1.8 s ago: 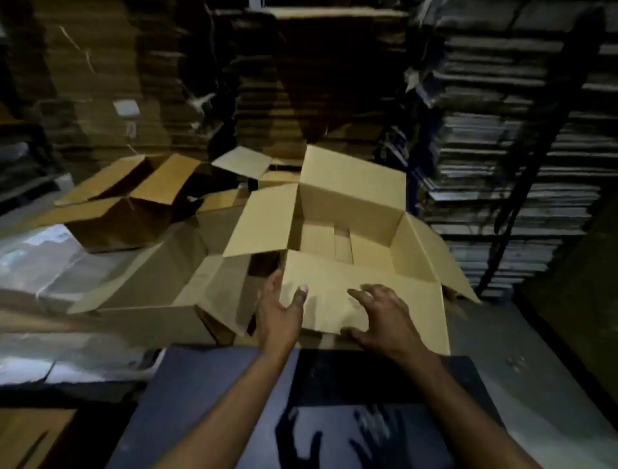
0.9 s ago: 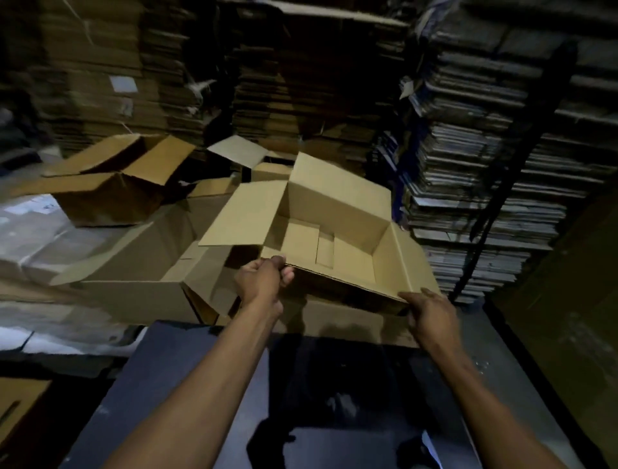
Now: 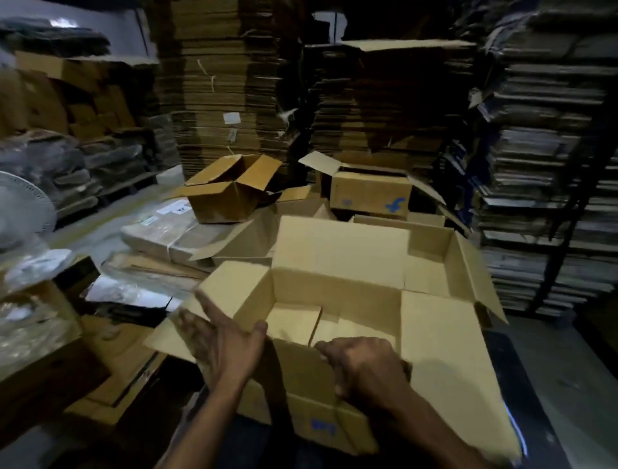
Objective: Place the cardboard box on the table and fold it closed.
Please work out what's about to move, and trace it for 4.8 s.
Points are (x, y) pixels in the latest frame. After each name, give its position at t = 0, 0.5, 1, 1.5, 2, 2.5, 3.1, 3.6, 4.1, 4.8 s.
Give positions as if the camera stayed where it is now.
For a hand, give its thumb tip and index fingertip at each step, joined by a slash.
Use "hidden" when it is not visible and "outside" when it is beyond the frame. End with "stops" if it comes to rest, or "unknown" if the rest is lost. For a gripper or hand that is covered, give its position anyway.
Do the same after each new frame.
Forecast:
yellow-brown cardboard box with barcode: (328, 338) (285, 371) (300, 375) (290, 373) (284, 373) (291, 372) (286, 353) (330, 385) (341, 394) (328, 386)
left hand: (263, 316)/(200, 286) outside/(294, 420) outside/(322, 436) (215, 389)/(210, 370) (153, 367)/(95, 391) (271, 432)/(266, 403) (275, 345)/(271, 317) (299, 404)/(290, 371) (342, 420)/(330, 385) (354, 396)/(330, 360)
right hand: (335, 371)/(315, 341) outside (436, 413)/(453, 416) (316, 439)/(341, 416) (298, 448)/(323, 417) outside (312, 335)/(317, 346) (326, 357)/(320, 370) (526, 425)/(596, 468) (375, 455)/(394, 422)

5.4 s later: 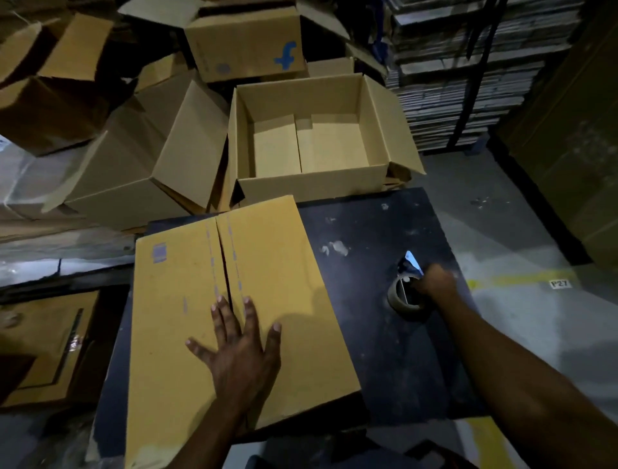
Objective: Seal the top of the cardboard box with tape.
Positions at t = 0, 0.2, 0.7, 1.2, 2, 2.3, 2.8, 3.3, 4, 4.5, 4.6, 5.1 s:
yellow-brown cardboard box with barcode: (237, 319) (242, 317) (259, 309) stops
blue tape dispenser with clear tape roll: (408, 287) (397, 275) (244, 273) (138, 305) (170, 328) (215, 364) (234, 413) (244, 433) (247, 348) (248, 358) (249, 359) (248, 372)
left hand: (274, 322)/(245, 295) (282, 319)/(255, 293) (175, 272)/(210, 274) (88, 298)/(118, 297) (160, 297)/(172, 301) (187, 345)/(195, 350) (238, 445)/(236, 430) (239, 453)/(241, 441) (246, 448)/(262, 438) (253, 423)/(270, 423) (251, 422)/(269, 422) (286, 376)/(228, 424)
right hand: (408, 284)/(424, 281) (398, 266)/(409, 269) (267, 270)/(242, 217) (169, 321)/(138, 263) (182, 334)/(181, 268) (247, 374)/(217, 319) (263, 353)/(202, 382) (256, 360)/(194, 427) (248, 298)/(202, 352) (259, 314)/(209, 358) (261, 314)/(210, 357) (260, 335)/(204, 381)

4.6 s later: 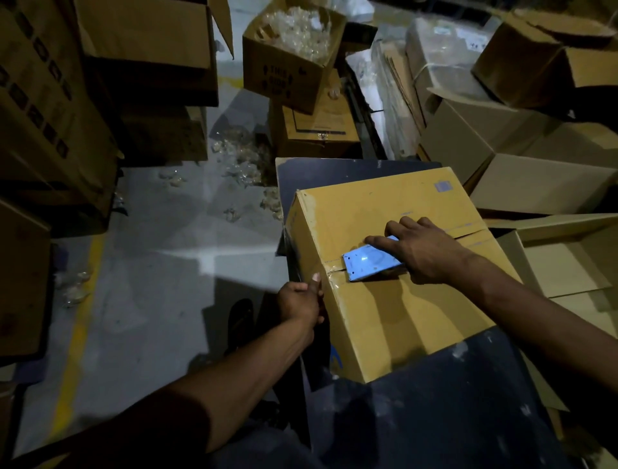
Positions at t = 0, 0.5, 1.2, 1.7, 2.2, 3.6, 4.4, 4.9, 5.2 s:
yellow-brown cardboard box with barcode: (396, 268) (399, 267) (371, 255) (374, 257) (354, 247) (345, 233) (346, 232) (357, 236) (359, 238)
blue tape dispenser with clear tape roll: (375, 261) (373, 260) (334, 213) (380, 230) (358, 205) (447, 299) (486, 352) (484, 363) (443, 335)
left hand: (317, 269)/(313, 285) (370, 294)/(326, 250) (312, 235)/(306, 190) (323, 242)/(313, 190) (323, 209)/(348, 170) (382, 284)/(400, 236) (423, 330)/(444, 282) (419, 329)/(445, 292) (411, 328)/(442, 294)
right hand: (409, 269)/(373, 230) (397, 269)/(361, 226) (340, 218)/(318, 203) (392, 235)/(371, 217) (361, 210)/(357, 193) (460, 307)/(446, 288) (496, 375)/(482, 336) (494, 372)/(483, 347) (451, 337)/(454, 324)

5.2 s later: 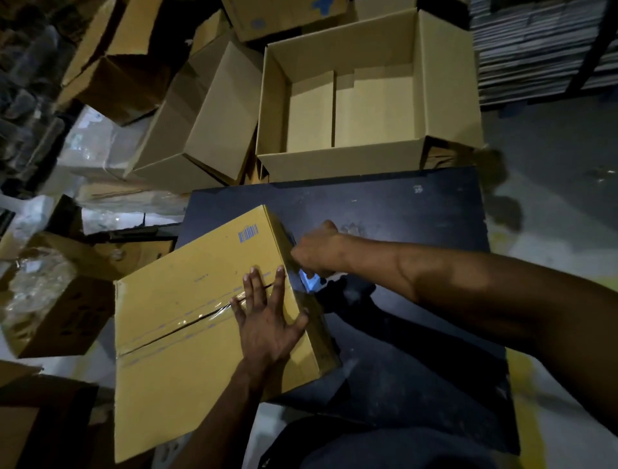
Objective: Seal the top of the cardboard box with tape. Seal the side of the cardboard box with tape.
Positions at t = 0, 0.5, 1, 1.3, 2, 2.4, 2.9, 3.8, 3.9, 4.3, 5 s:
yellow-brown cardboard box with barcode: (217, 324) (219, 323) (227, 315) (229, 320) (210, 329) (197, 336) (187, 333) (206, 290) (194, 293) (190, 289) (205, 275)
blue tape dispenser with clear tape roll: (314, 278) (359, 281) (365, 261) (369, 268) (369, 268) (369, 268) (369, 268) (369, 268) (369, 268) (369, 268) (361, 266)
left hand: (304, 305)/(278, 266) (304, 303)/(268, 268) (308, 310)/(277, 271) (309, 312)/(276, 273) (285, 298)/(268, 270) (254, 331)/(228, 288) (166, 348)/(155, 314) (133, 258)/(131, 242) (152, 259)/(142, 236) (225, 315)/(208, 279) (245, 329)/(231, 299)
right hand: (319, 267)/(311, 257) (365, 275)/(344, 276) (349, 265)/(348, 240) (294, 267)/(302, 263) (282, 266)/(299, 244) (261, 273)/(276, 242) (162, 341)/(156, 324) (187, 299)/(201, 273) (188, 295)/(196, 271) (248, 248)/(277, 206) (366, 261)/(376, 247)

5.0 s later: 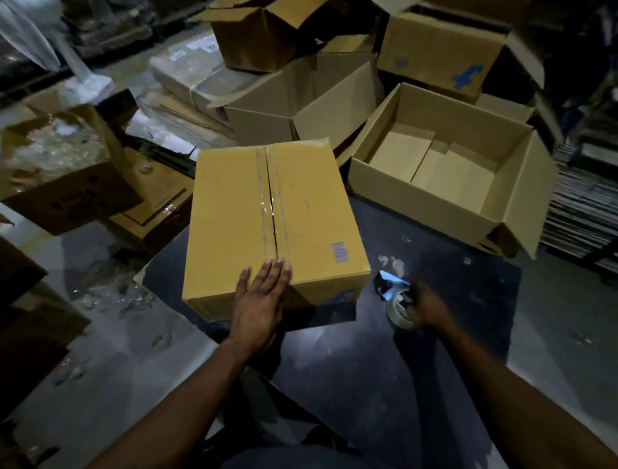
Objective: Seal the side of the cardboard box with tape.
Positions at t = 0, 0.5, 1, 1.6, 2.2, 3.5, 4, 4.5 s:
yellow-brown cardboard box with barcode: (273, 227) (272, 222) (272, 222) (272, 222) (272, 222) (272, 222) (270, 221) (249, 218)
blue tape dispenser with clear tape roll: (399, 298) (389, 318) (310, 308) (232, 274) (249, 278) (247, 283) (306, 273) (264, 276)
left hand: (281, 293)/(286, 261) (346, 304)/(339, 321) (270, 272)/(293, 289) (145, 304)/(149, 307) (171, 290)/(170, 309) (210, 278)/(197, 258) (217, 300)/(229, 273) (226, 284)/(239, 265)
right hand: (405, 296)/(413, 290) (395, 313)/(404, 308) (309, 322)/(307, 279) (244, 282)/(216, 262) (257, 286)/(236, 270) (264, 281)/(235, 273) (300, 271)/(305, 257) (268, 275)/(259, 257)

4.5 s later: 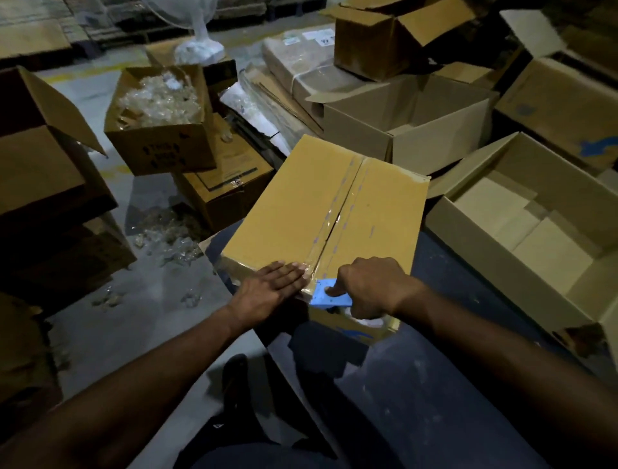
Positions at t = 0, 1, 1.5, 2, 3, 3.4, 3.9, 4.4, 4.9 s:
yellow-brown cardboard box with barcode: (328, 227) (333, 231) (339, 238) (347, 242) (356, 230) (352, 221) (353, 219) (350, 229) (366, 224)
blue tape dispenser with clear tape roll: (338, 298) (438, 343) (458, 359) (427, 377) (428, 366) stops
left hand: (290, 286)/(306, 271) (349, 312)/(371, 295) (356, 318)/(371, 297) (359, 332)/(374, 299) (431, 294)/(438, 288) (435, 291)/(451, 288) (437, 292)/(452, 290) (423, 276)/(442, 268) (363, 250)/(378, 245)
right hand: (343, 299)/(336, 276) (453, 348)/(424, 325) (476, 366)/(449, 337) (427, 359)/(436, 355) (418, 342)/(444, 317) (396, 328)/(437, 316) (455, 308)/(449, 309) (437, 315)/(440, 313) (441, 287)/(452, 276)

